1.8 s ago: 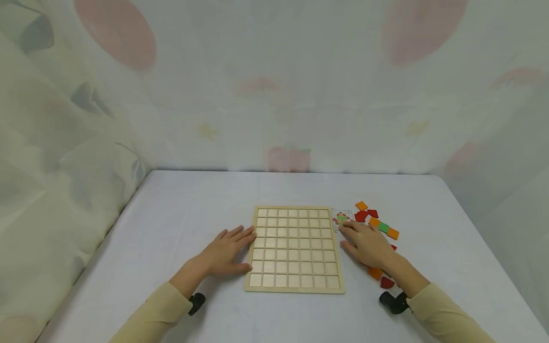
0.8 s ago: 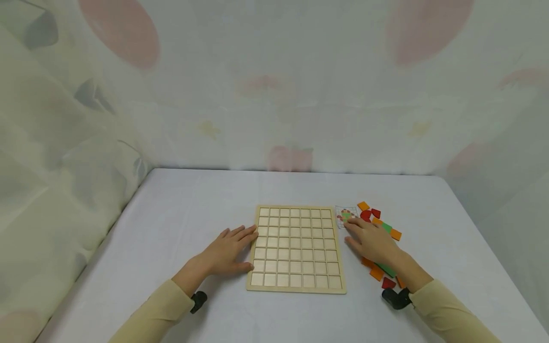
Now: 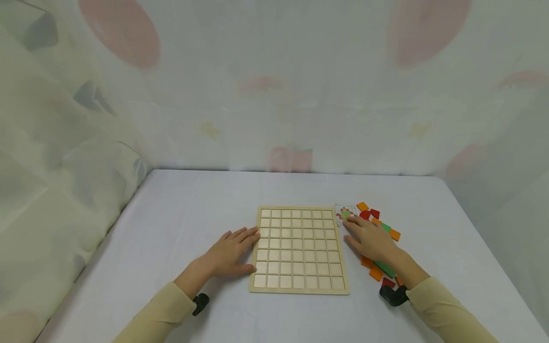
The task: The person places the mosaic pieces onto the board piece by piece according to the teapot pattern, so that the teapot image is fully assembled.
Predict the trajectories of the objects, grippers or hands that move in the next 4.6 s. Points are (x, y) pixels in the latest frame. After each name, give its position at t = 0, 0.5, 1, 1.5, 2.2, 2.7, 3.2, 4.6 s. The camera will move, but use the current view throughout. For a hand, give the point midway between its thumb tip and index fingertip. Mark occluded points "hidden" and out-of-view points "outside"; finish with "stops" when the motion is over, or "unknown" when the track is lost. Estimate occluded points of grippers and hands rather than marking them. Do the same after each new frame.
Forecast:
blue semicircle piece: hidden (370, 253) (370, 253) (369, 252) (369, 252) (368, 249) (348, 236) (296, 214)
right hand: (338, 231) (356, 225) (367, 248) (364, 256) (364, 255) (362, 252) (342, 238) (289, 215)

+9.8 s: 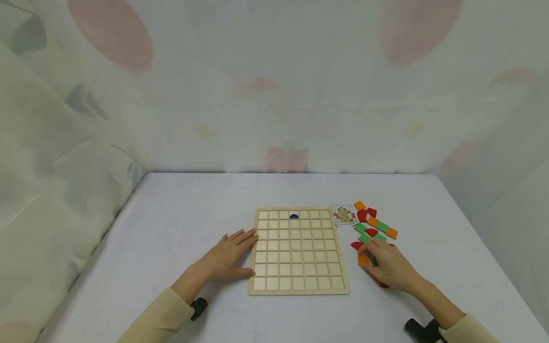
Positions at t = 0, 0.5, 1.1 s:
orange square piece: (364, 259) (359, 254) (336, 239)
right hand: (356, 263) (350, 257) (327, 242)

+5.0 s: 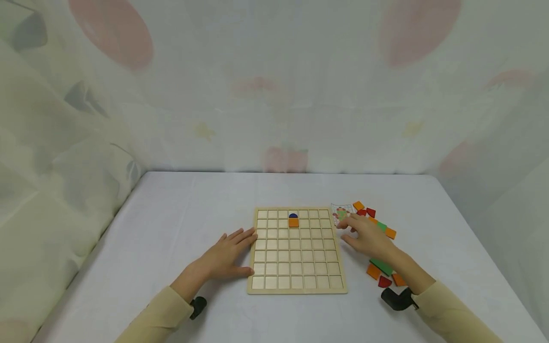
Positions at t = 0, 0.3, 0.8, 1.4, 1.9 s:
right hand: (335, 234) (343, 242) (349, 249) stops

